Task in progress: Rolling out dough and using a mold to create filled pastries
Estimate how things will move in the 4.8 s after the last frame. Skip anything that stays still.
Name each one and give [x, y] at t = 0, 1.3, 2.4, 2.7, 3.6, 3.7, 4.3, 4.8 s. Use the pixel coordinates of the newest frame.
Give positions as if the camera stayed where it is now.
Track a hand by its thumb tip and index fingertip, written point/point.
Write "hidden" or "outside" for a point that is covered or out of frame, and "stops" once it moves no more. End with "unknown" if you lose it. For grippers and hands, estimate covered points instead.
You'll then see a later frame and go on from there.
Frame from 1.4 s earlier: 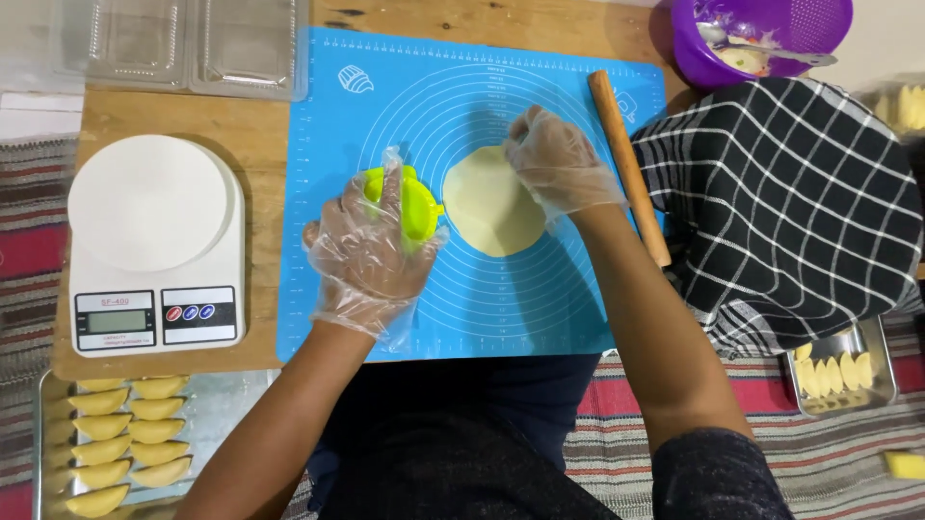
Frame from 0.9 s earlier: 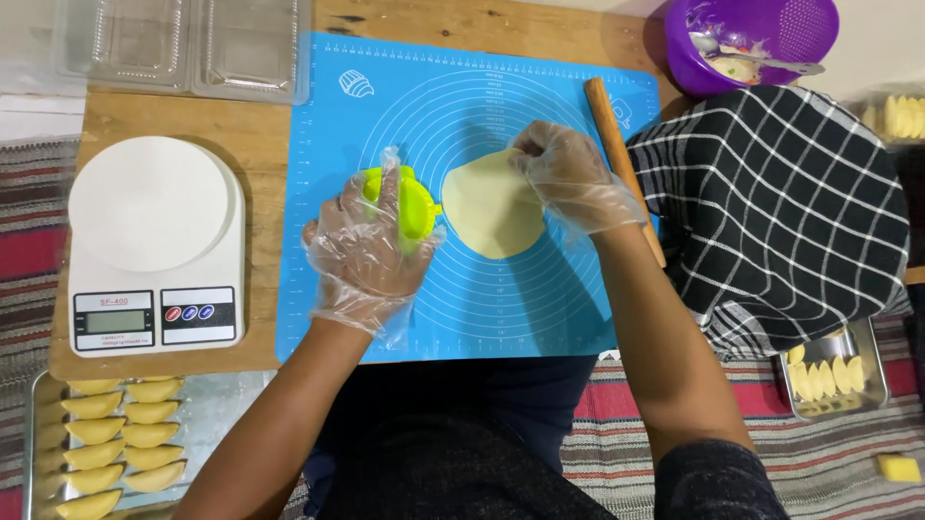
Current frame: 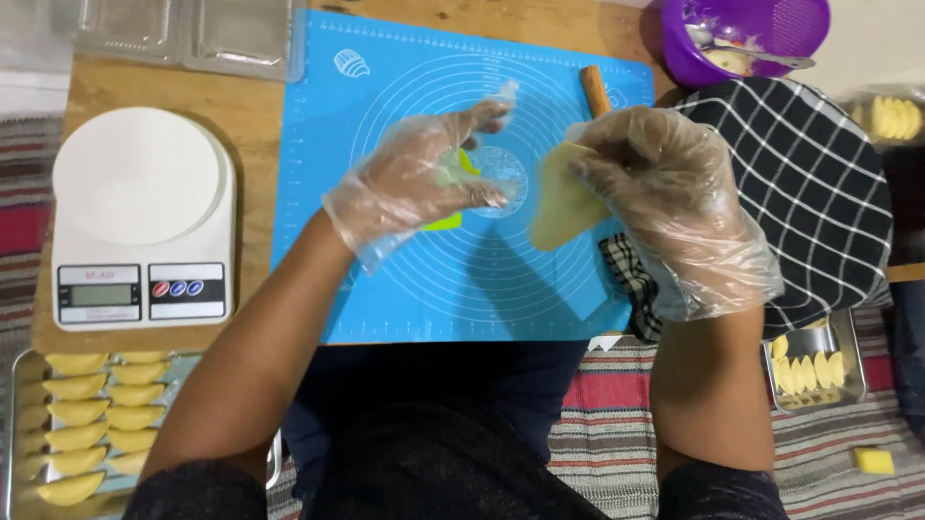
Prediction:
round dough wrapper: [567, 196] [436, 170] [429, 171] [433, 174] [459, 166] [461, 161] [453, 135] [470, 127]
lime green dumpling mold: [445, 191] [445, 191] [445, 191] [431, 177] [455, 169] [455, 162] [448, 137] [466, 130]
left hand: [525, 191]/[507, 112] [402, 157]/[407, 161] [396, 150]/[393, 151] [382, 162]/[381, 159] [400, 129]/[413, 132] [388, 130]/[418, 130] [395, 119]/[439, 101] [414, 83]/[472, 75]
right hand: [572, 165]/[580, 143] [450, 122]/[454, 115] [466, 157]/[467, 117] [470, 196]/[473, 133] [483, 164]/[492, 131] [483, 163]/[490, 132] [513, 131]/[502, 124] [534, 110]/[524, 107]

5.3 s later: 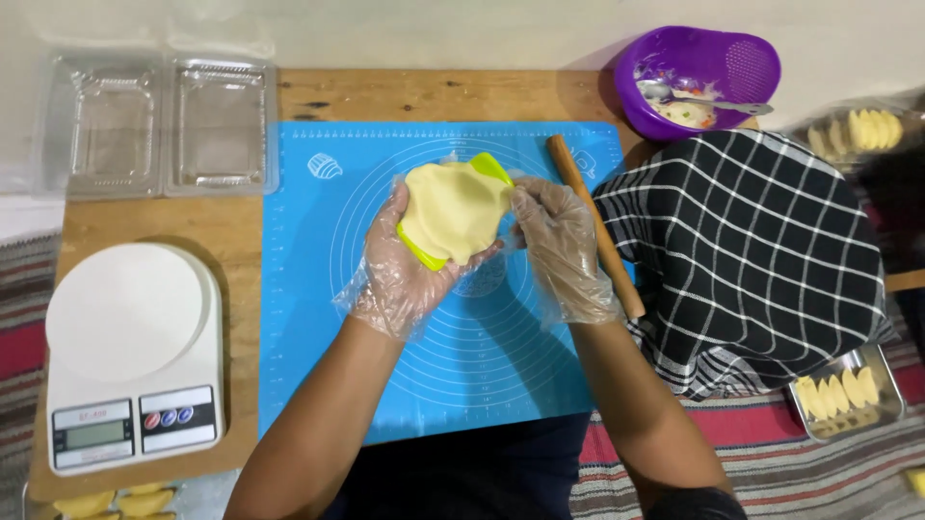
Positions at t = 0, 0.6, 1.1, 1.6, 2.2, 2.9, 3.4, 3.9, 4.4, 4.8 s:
round dough wrapper: [455, 211] [485, 166] [518, 152] [523, 146] [523, 150] [518, 150] [521, 151] [524, 153] [529, 147] [525, 154]
lime green dumpling mold: [455, 212] [483, 169] [514, 158] [518, 152] [519, 156] [514, 156] [517, 157] [520, 159] [524, 153] [521, 160]
metal spoon: [702, 100] [702, 100] [695, 92] [721, 80] [710, 68] [731, 59] [710, 66] [710, 68] [730, 60] [704, 71]
left hand: [403, 177]/[454, 167] [434, 128]/[483, 121] [472, 109]/[519, 105] [477, 104]/[522, 102] [477, 109]/[521, 107] [473, 107]/[517, 106] [473, 110]/[518, 108] [480, 111]/[521, 112] [484, 106]/[528, 105] [486, 111]/[520, 115]
right hand: [511, 189]/[510, 183] [715, 86]/[714, 87] [682, 77]/[694, 98] [681, 84]/[695, 89] [639, 78]/[685, 106] [692, 74]/[714, 75] [654, 76]/[671, 79] [645, 80]/[669, 104] [658, 56]/[667, 65] [656, 85]/[661, 83]

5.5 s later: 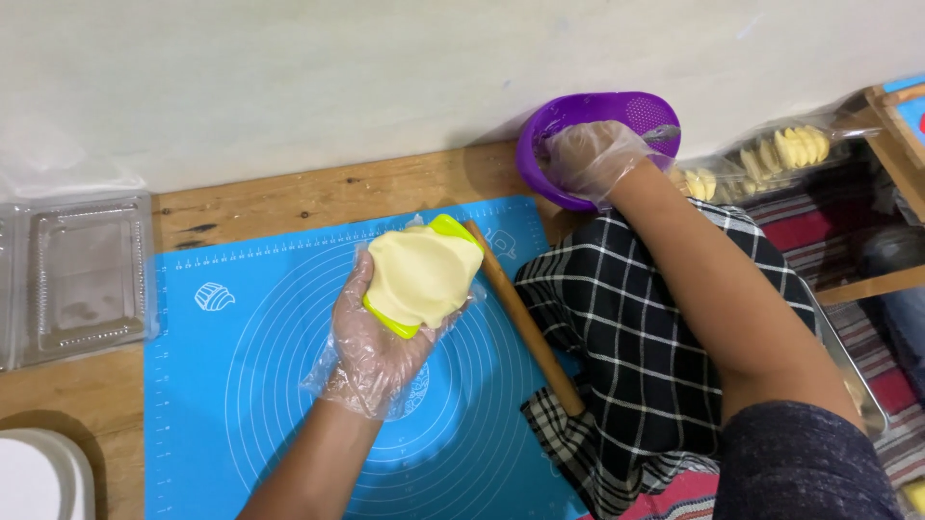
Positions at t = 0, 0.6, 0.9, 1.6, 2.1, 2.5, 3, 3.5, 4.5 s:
round dough wrapper: [422, 276] [465, 225] [500, 180] [498, 180] [496, 189] [495, 186] [457, 227] [386, 306] [235, 466]
lime green dumpling mold: [422, 277] [465, 227] [500, 180] [500, 192] [498, 195] [495, 187] [457, 228] [388, 306] [238, 467]
metal spoon: [607, 143] [658, 129] [718, 86] [606, 156] [610, 162] [649, 110] [606, 156] [582, 195] [582, 195]
portion of vegetable filling: hidden [602, 123] [659, 65] [501, 172] [495, 189] [487, 186] [448, 231] [377, 311] [232, 472]
left hand: [365, 244]/[415, 230] [405, 196]/[460, 183] [438, 157]/[492, 148] [447, 161]/[500, 148] [437, 171]/[495, 149] [423, 168]/[488, 148] [390, 212]/[448, 190] [304, 293]/[373, 248] [147, 470]/[212, 419]
right hand: [545, 167]/[557, 160] [605, 119]/[604, 118] [661, 66]/[661, 70] [530, 159]/[506, 131] [514, 158]/[517, 159] [574, 111]/[574, 101] [588, 149]/[592, 152] [576, 153]/[562, 129] [263, 467]/[222, 469]

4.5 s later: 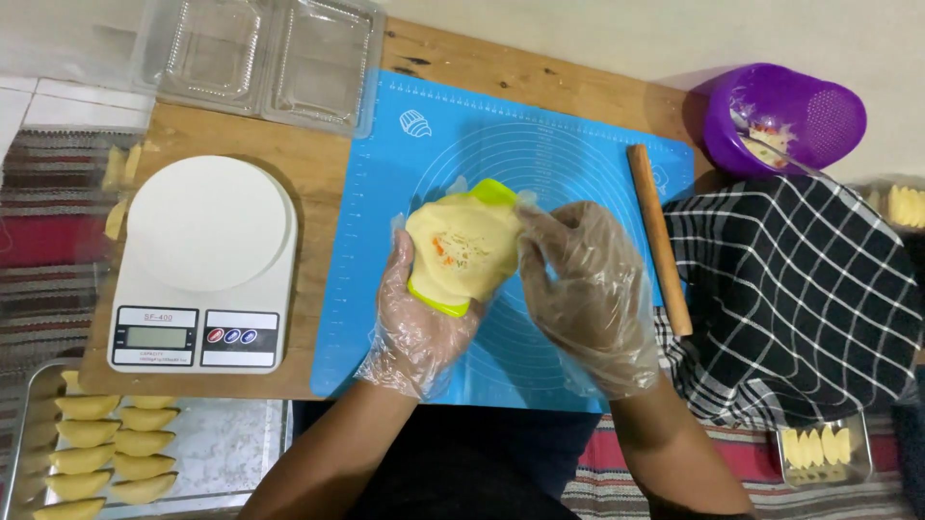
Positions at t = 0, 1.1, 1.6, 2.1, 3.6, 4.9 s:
left hand: [401, 220]/[448, 204] [399, 217]/[455, 201] [415, 228]/[467, 212] [410, 227]/[460, 213] stops
right hand: [531, 237]/[517, 221] [535, 253]/[523, 230] [472, 255]/[480, 243] [517, 244]/[520, 229] [513, 239]/[497, 233] [548, 258]/[519, 248]

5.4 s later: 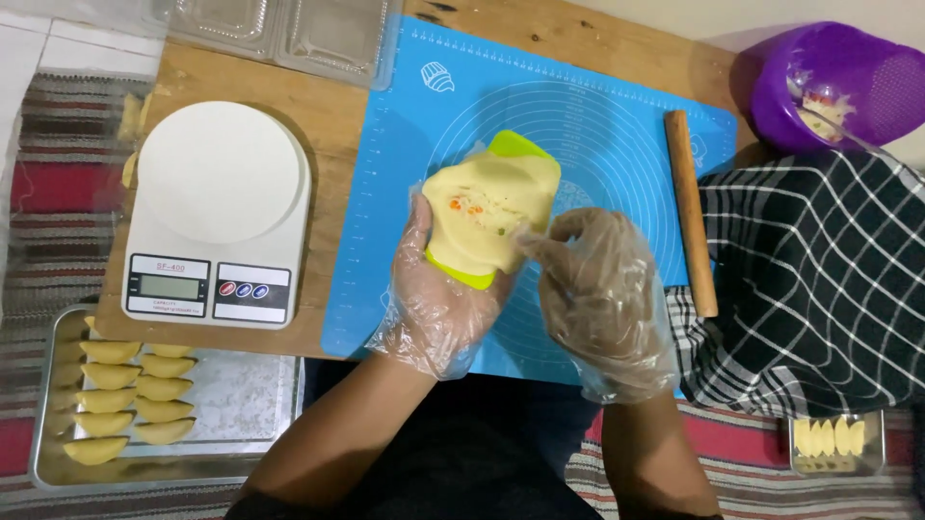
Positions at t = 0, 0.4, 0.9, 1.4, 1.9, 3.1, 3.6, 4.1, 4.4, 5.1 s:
round dough wrapper: [487, 211] [487, 211] [485, 215] [479, 220] [477, 223] [486, 213] [484, 217] [487, 219] [516, 215] [537, 215]
lime green dumpling mold: [488, 211] [490, 211] [488, 215] [488, 220] [485, 223] [488, 213] [485, 217] [489, 219] [516, 215] [538, 215]
portion of vegetable filling: [483, 212] [482, 215] [478, 216] [476, 214] [480, 225] [480, 218] [479, 217] [484, 221] [511, 216] [535, 215]
left hand: [423, 191]/[478, 177] [423, 196]/[474, 179] [420, 195]/[474, 177] [428, 190]/[480, 175] [428, 195]/[480, 187] [420, 193]/[470, 177] [422, 200]/[469, 181] [423, 198]/[473, 180] [451, 185]/[498, 172] [488, 186]/[530, 181]
right hand: [576, 265]/[526, 249] [534, 255]/[511, 266] [524, 248]/[494, 238] [514, 224]/[481, 196] [536, 220]/[500, 179] [577, 252]/[530, 249] [561, 262]/[515, 263] [623, 218]/[565, 194] [639, 192]/[633, 161] [620, 211]/[605, 189]

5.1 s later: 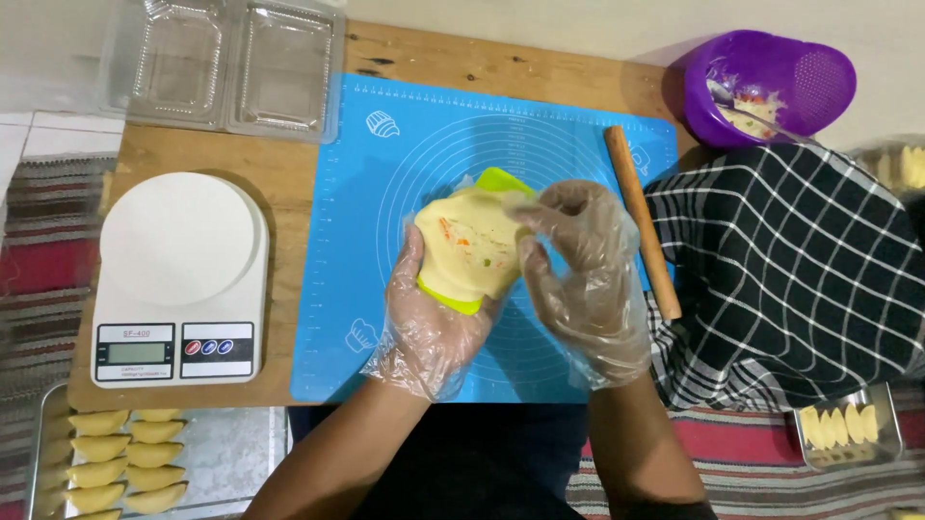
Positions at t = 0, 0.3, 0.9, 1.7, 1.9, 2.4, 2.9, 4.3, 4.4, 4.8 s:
left hand: [420, 221]/[464, 211] [418, 215]/[464, 206] [416, 220]/[463, 209] [412, 224]/[463, 209] [412, 223]/[462, 209] [414, 225]/[462, 211] [407, 222]/[458, 208] [410, 232]/[459, 216] [405, 232]/[453, 215] [406, 225]/[453, 212]
right hand: [532, 232]/[512, 214] [557, 223]/[527, 203] [556, 244]/[510, 235] [575, 221]/[540, 195] [580, 224]/[532, 204] [558, 233]/[521, 238] [536, 242]/[499, 235] [490, 248]/[453, 208] [505, 238]/[469, 200] [528, 213]/[524, 182]

